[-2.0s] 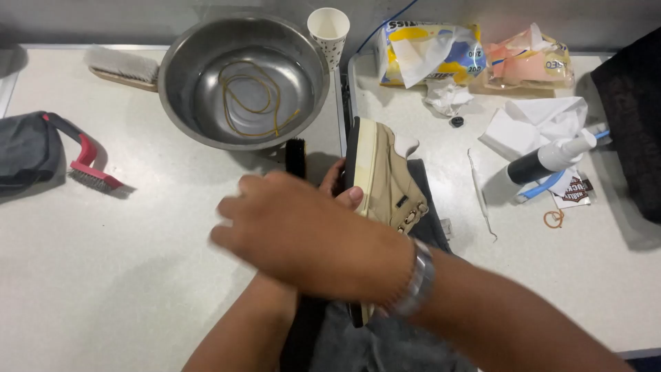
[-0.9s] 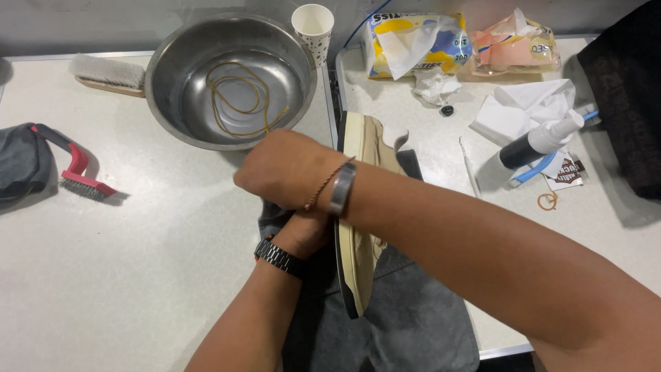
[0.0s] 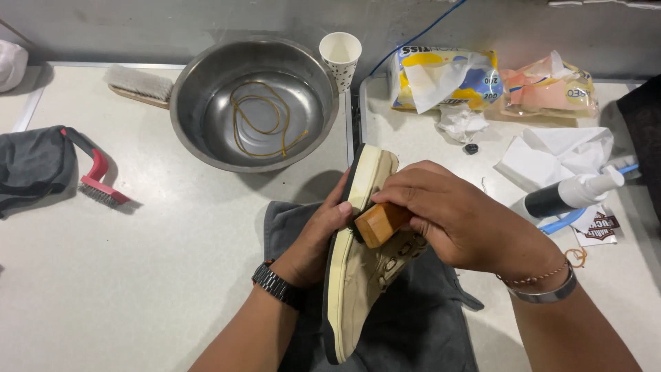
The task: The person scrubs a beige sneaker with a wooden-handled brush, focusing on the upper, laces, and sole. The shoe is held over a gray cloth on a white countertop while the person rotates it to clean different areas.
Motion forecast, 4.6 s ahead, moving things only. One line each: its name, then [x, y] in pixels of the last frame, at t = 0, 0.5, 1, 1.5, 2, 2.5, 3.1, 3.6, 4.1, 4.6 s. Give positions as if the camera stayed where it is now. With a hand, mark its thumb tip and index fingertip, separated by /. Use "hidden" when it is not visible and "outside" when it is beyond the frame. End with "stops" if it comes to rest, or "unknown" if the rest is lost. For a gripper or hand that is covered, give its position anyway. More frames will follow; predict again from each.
beige sneaker: [362, 253] [349, 246] [349, 239] [350, 235] [349, 231] [358, 247] [359, 228] [322, 245] [320, 325] [322, 320]
wooden brush with black bristles: [380, 223] [373, 229] [349, 261] [349, 276] [351, 280] [380, 220] [473, 185] [439, 303] [470, 302] [423, 309]
left hand: [349, 205]/[361, 166] [344, 194]/[366, 161] [344, 194]/[373, 188] [342, 191]/[371, 192] [339, 191]/[367, 180] [349, 199]/[365, 167] [332, 215]/[351, 176] [291, 292]/[305, 243] outside/[217, 342] [319, 368]/[300, 328]
right hand: [408, 216]/[374, 200] [419, 199]/[369, 203] [379, 254]/[344, 242] [368, 267]/[342, 256] [354, 270]/[337, 262] [401, 192]/[371, 203] [504, 197]/[442, 172] [452, 313]/[439, 280] [477, 325]/[477, 280] [415, 329]/[442, 285]

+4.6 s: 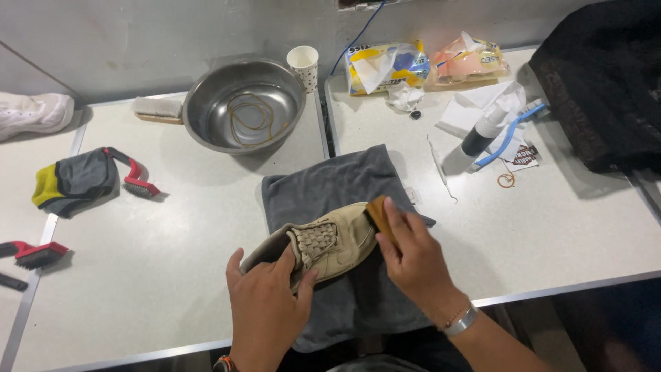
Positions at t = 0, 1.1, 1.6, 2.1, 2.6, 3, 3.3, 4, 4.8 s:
wooden brush with black bristles: [380, 220] [383, 210] [375, 221] [347, 266] [380, 213] [369, 230] [368, 224] [339, 264] [375, 207]
left hand: [312, 271]/[296, 249] [302, 267]/[297, 289] [307, 269]/[303, 288] [302, 268]/[303, 284] [300, 265]/[297, 286] [305, 258]/[301, 276] [303, 256]/[288, 281] [300, 260]/[309, 265] [309, 316]/[261, 241]
right hand: [379, 239]/[388, 199] [388, 227]/[391, 194] [388, 242]/[381, 206] [366, 283]/[345, 256] [404, 213]/[385, 203] [399, 217]/[373, 211] [390, 218]/[376, 208] [369, 247]/[338, 246] [377, 219]/[383, 202]

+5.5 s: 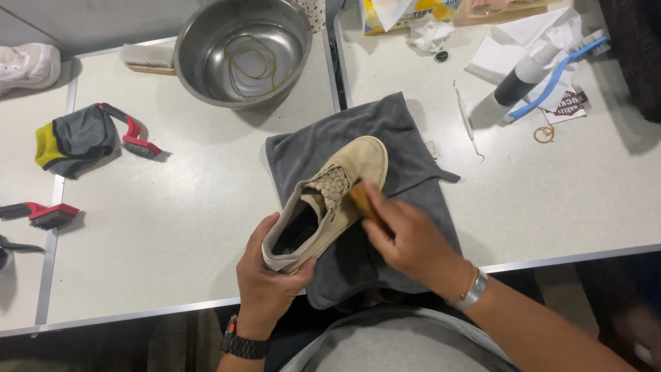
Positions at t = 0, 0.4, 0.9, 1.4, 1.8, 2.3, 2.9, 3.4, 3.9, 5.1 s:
beige sneaker: [326, 203] [328, 203] [327, 203] [344, 161] [336, 165] [336, 165] [336, 165] [336, 165] [336, 165] [355, 194]
wooden brush with black bristles: [365, 203] [350, 219] [353, 230] [425, 187] [419, 195] [411, 202] [411, 202] [410, 201] [405, 206] [450, 187]
left hand: [312, 259]/[278, 215] [314, 260]/[280, 214] [311, 261]/[282, 220] [347, 220]/[303, 182] [389, 284]/[382, 299] [383, 290]/[386, 303] [386, 305]/[390, 302] [390, 306]/[394, 301] [407, 297]/[401, 297] [340, 204]/[344, 218]
right hand: [366, 231]/[364, 180] [352, 247]/[351, 197] [356, 254]/[348, 207] [437, 190]/[431, 174] [431, 206]/[442, 187] [325, 345]/[345, 311] [445, 195]/[445, 170] [414, 209]/[425, 200] [404, 225]/[427, 216] [441, 230]/[453, 163]

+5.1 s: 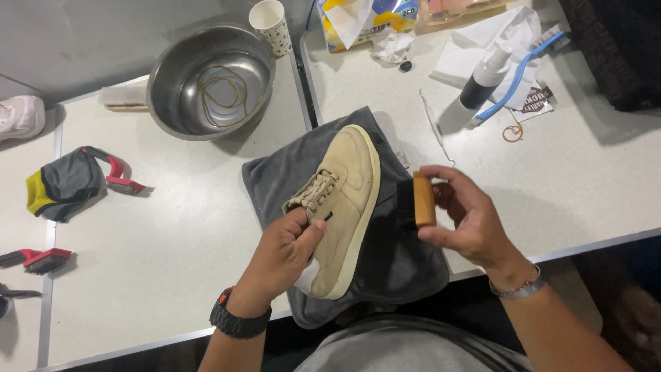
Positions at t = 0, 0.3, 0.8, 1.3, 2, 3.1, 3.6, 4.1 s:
wooden brush with black bristles: [416, 200] [373, 172] [372, 164] [355, 181] [347, 284] [356, 218] [365, 207] [373, 196]
left hand: [317, 224]/[324, 236] [321, 220]/[331, 237] [325, 222]/[308, 245] [331, 224]/[312, 246] [328, 222]/[314, 246] [332, 220]/[313, 243] stops
right hand: [415, 243]/[423, 174] [359, 210]/[381, 138] [357, 191]/[386, 133] [345, 216]/[361, 154] [356, 344]/[340, 265] [352, 261]/[357, 201] [359, 242]/[364, 187] [364, 229]/[371, 178]

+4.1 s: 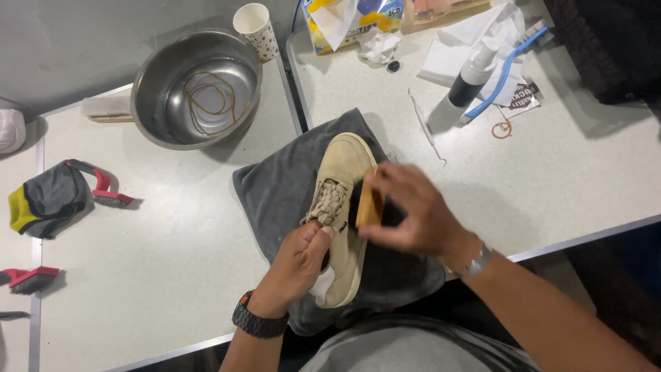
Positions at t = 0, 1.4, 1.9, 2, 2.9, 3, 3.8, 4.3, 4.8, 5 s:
beige sneaker: [340, 217] [336, 220] [335, 219] [332, 221] [331, 221] [327, 218] [325, 221] [323, 224] [329, 226] [327, 230]
wooden brush with black bristles: [367, 200] [411, 220] [373, 223] [379, 205] [354, 277] [365, 224] [353, 224] [339, 248] [325, 298] [364, 204]
left hand: [330, 227]/[312, 250] [327, 265]/[307, 270] [344, 240]/[348, 217] [338, 235]/[344, 217] [328, 238]/[338, 229] [328, 237]/[335, 224] [307, 213]/[331, 203] [261, 260]/[335, 214] [258, 276]/[342, 237] [255, 284]/[327, 219]
right hand: [358, 233]/[364, 182] [427, 226]/[411, 200] [367, 262]/[371, 202] [368, 237]/[380, 188] [351, 318]/[347, 261] [354, 253]/[359, 208] [343, 265]/[352, 213] [329, 295]/[340, 229] [320, 360]/[324, 276] [345, 241]/[368, 185]

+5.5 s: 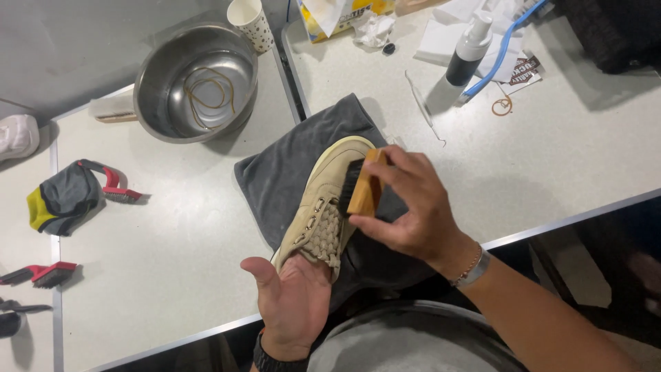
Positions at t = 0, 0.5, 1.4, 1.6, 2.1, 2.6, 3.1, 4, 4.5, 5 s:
beige sneaker: [324, 209] [323, 208] [313, 208] [318, 217] [323, 210] [305, 220] [305, 224] [311, 219] [310, 220] [302, 216]
wooden brush with black bristles: [362, 185] [365, 182] [382, 210] [410, 181] [338, 285] [385, 171] [358, 179] [313, 254] [313, 256] [355, 185]
left hand: [241, 259]/[322, 202] [232, 258]/[317, 201] [206, 262]/[304, 213] [201, 261]/[298, 215] [227, 268]/[311, 267] [327, 246]/[334, 225] [335, 261]/[329, 235] [332, 282]/[331, 278] [330, 277]/[333, 274] [323, 240]/[307, 212]
right hand: [349, 220]/[367, 169] [350, 217]/[372, 162] [427, 230]/[376, 182] [435, 209]/[425, 151] [353, 345]/[337, 255] [373, 203]/[401, 153] [343, 207]/[363, 161] [305, 302]/[305, 236] [303, 301]/[304, 240] [339, 216]/[362, 168]

